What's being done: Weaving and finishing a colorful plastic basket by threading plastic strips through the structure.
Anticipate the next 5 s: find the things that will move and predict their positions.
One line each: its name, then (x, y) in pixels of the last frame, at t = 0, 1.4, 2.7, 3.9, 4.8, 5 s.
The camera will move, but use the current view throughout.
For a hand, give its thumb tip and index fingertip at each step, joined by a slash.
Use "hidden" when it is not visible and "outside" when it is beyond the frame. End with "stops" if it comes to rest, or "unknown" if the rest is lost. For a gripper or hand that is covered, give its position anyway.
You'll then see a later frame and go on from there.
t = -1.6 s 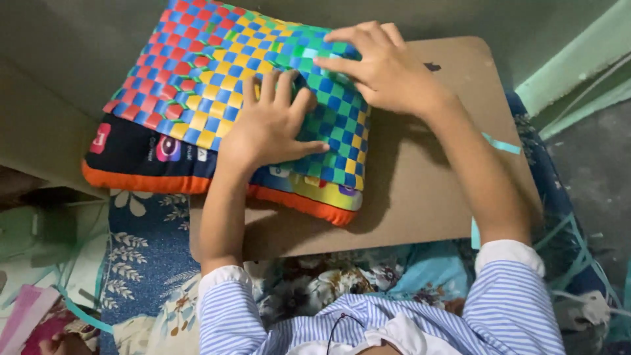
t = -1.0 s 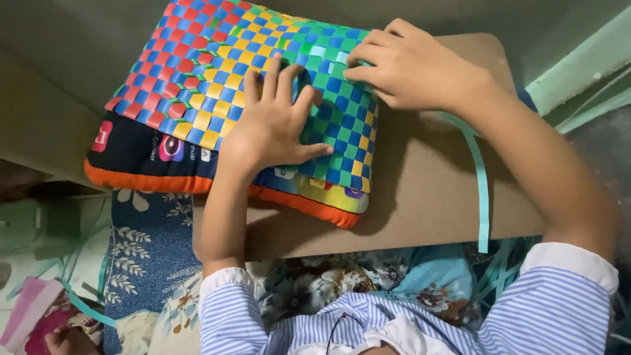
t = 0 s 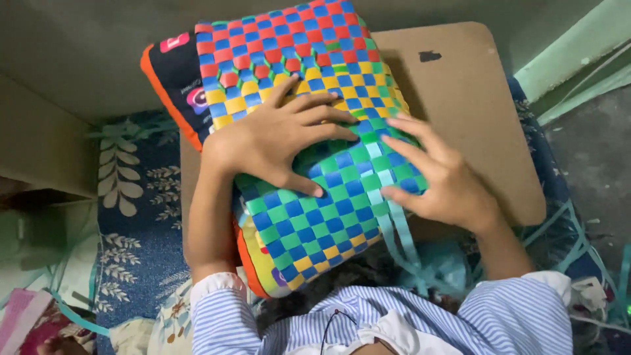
left hand: (313, 194)/(351, 136) (317, 201)/(350, 148) (336, 203)/(357, 144) (334, 199)/(357, 142) stops
right hand: (386, 187)/(388, 140) (371, 189)/(373, 174) (376, 177)/(371, 164) (380, 180)/(372, 152) (367, 177)/(367, 162) (367, 180)/(362, 115)

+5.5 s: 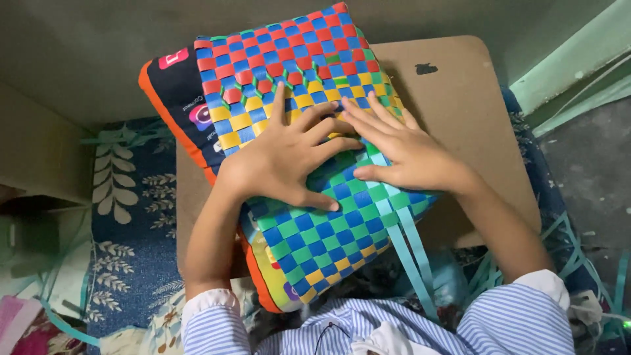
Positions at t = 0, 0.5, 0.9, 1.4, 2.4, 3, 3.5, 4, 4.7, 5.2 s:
light blue plastic strips: (401, 227) (402, 231) (401, 233) (402, 241) (405, 241) (396, 244) stops
left hand: (334, 209)/(355, 143) (336, 206)/(355, 142) (335, 207)/(355, 132) (334, 209)/(346, 116) (335, 210)/(352, 138) (331, 218)/(354, 136) (333, 216)/(346, 134) (336, 218)/(344, 141) stops
right hand: (356, 174)/(345, 116) (358, 187)/(350, 112) (362, 177)/(357, 125) (391, 185)/(383, 170) (385, 180)/(378, 159) (388, 192)/(391, 180) (370, 173)/(361, 145) (368, 169)/(362, 155) (366, 164)/(365, 155) (365, 176)/(364, 161)

